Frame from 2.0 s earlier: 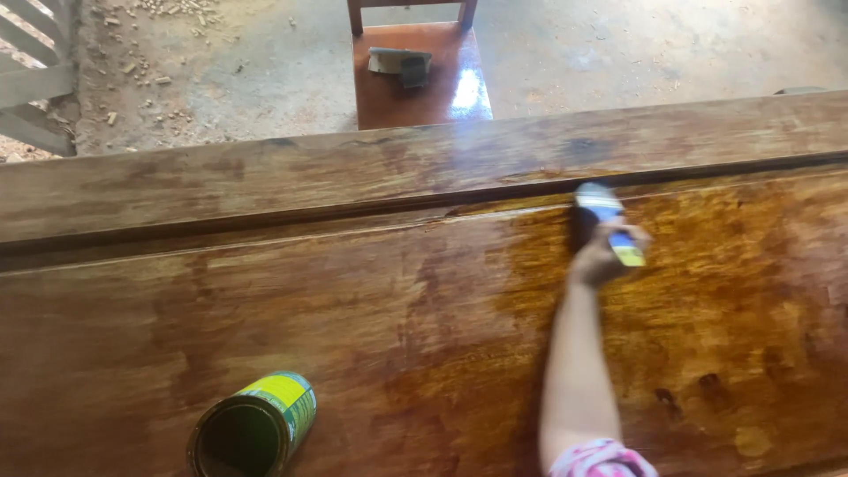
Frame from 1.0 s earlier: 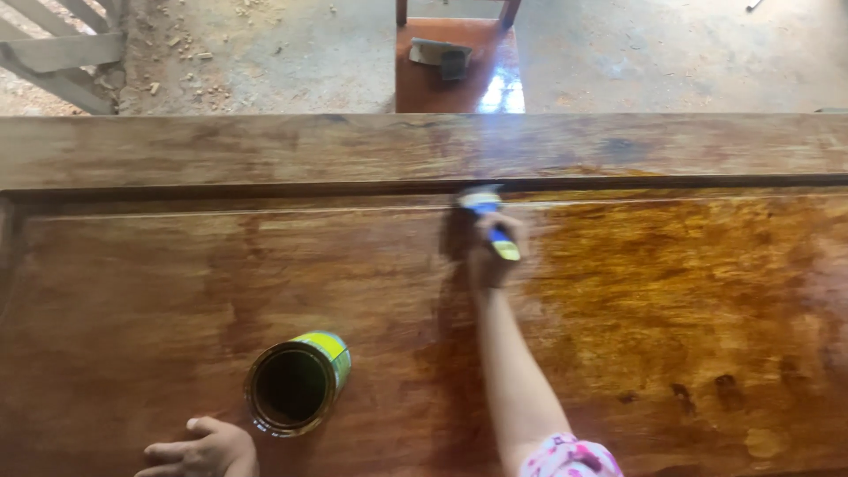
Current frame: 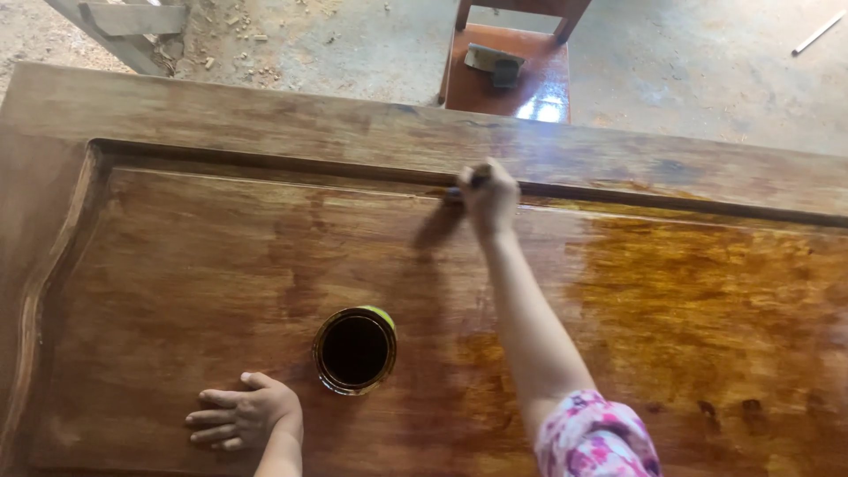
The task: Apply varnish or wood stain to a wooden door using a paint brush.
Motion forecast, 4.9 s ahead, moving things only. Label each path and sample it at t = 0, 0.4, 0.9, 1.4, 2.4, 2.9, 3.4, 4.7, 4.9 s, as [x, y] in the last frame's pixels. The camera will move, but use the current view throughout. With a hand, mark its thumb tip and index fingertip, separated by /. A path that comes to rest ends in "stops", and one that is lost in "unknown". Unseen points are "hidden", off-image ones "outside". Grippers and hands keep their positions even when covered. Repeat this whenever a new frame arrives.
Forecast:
blue-handled paint brush: [466, 187] [588, 193] [536, 199] [437, 191] [515, 223] [606, 221] [510, 210] [659, 251] [512, 239]
right hand: [475, 166]/[479, 176] [603, 165]/[634, 164] [552, 177]/[553, 188] [438, 191]/[452, 190] [516, 215]/[526, 210] [603, 213]/[604, 218] [504, 203]/[506, 207] [642, 240]/[649, 245] [511, 249]/[506, 253]

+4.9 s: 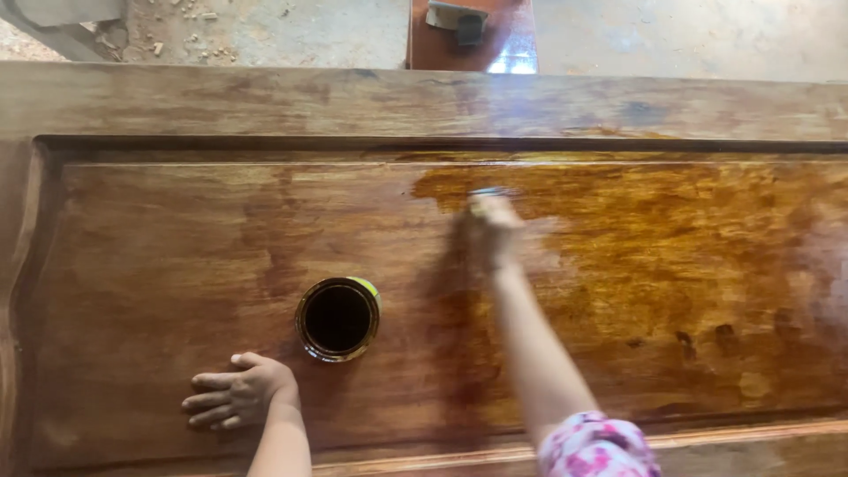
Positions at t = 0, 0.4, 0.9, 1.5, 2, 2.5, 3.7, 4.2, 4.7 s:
blue-handled paint brush: [485, 199] [514, 224] [471, 247] [628, 276] [440, 289] [618, 261] [470, 303] [622, 278] [511, 227]
left hand: [235, 355]/[190, 380] [232, 354]/[186, 379] [232, 355]/[185, 380] [226, 356]/[181, 382] [225, 352]/[178, 378] [227, 352]/[180, 378] [221, 351]/[173, 377] stops
right hand: [485, 209]/[481, 213] [513, 217]/[519, 222] [462, 244]/[466, 250] [619, 262]/[623, 264] [432, 283]/[435, 280] [601, 252]/[607, 255] [463, 304]/[471, 300] [609, 266]/[615, 271] [505, 219]/[511, 220]

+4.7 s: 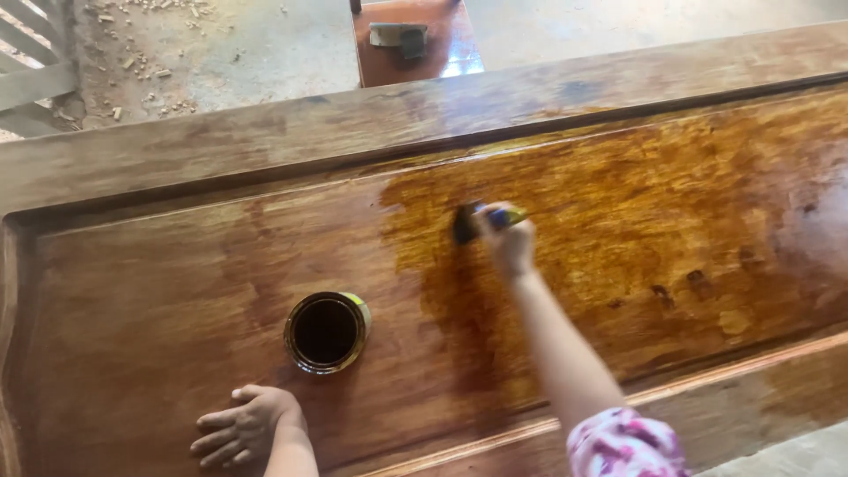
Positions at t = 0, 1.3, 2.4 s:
blue-handled paint brush: [488, 219] [594, 133] [628, 166]
right hand: [480, 213]/[486, 213] [586, 122]/[596, 126] [613, 152]/[620, 160]

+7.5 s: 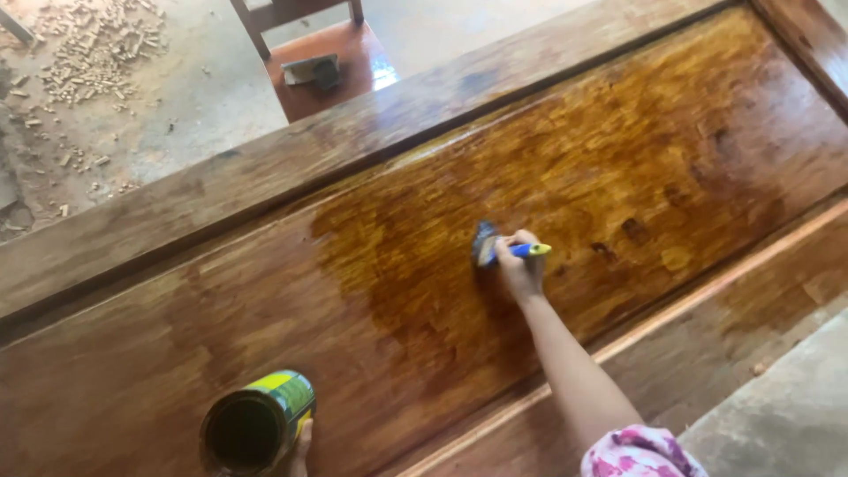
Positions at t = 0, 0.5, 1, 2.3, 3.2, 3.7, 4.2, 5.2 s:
blue-handled paint brush: [506, 248] [532, 263] [559, 263] [651, 248] [431, 379] outside outside outside
green and yellow varnish can: hidden hidden [250, 458] [258, 455] [314, 424] [324, 464] outside [325, 454]
right hand: [514, 233]/[522, 241] [529, 248]/[540, 258] [561, 251]/[565, 259] [650, 233]/[650, 245] [427, 384]/[435, 369] outside outside outside/[325, 473]

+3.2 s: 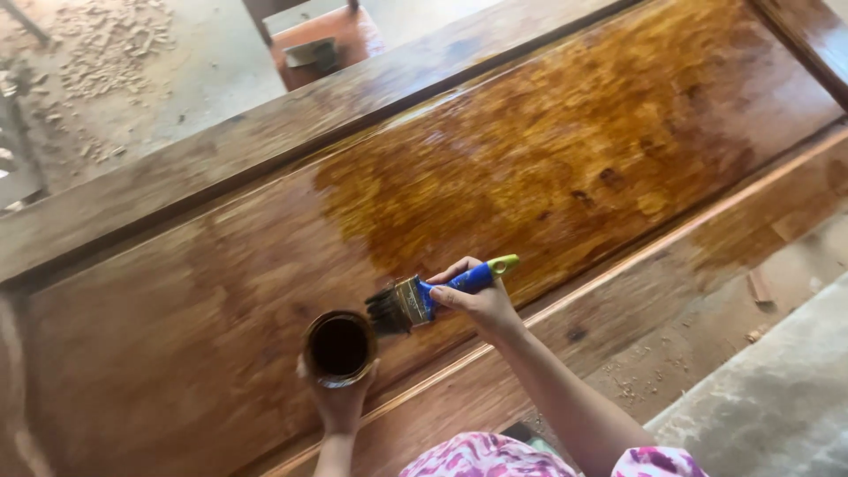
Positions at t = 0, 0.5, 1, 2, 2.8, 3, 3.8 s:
blue-handled paint brush: [440, 288] [343, 383] [336, 395] [352, 371] [362, 357] [368, 359] [407, 366]
green and yellow varnish can: [339, 348] [350, 373] [343, 385] [350, 368] [355, 358] [360, 357] [359, 348]
left hand: [375, 363]/[305, 349] [384, 387]/[328, 360] [375, 399]/[340, 376] [379, 391]/[312, 361] [369, 378]/[312, 354] [372, 375]/[313, 351] [372, 368]/[320, 345]
right hand: [436, 290]/[443, 280] [346, 397]/[348, 380] [336, 406]/[337, 390] [351, 379]/[352, 366] [359, 367]/[366, 351] [368, 370]/[372, 354] [411, 378]/[409, 365]

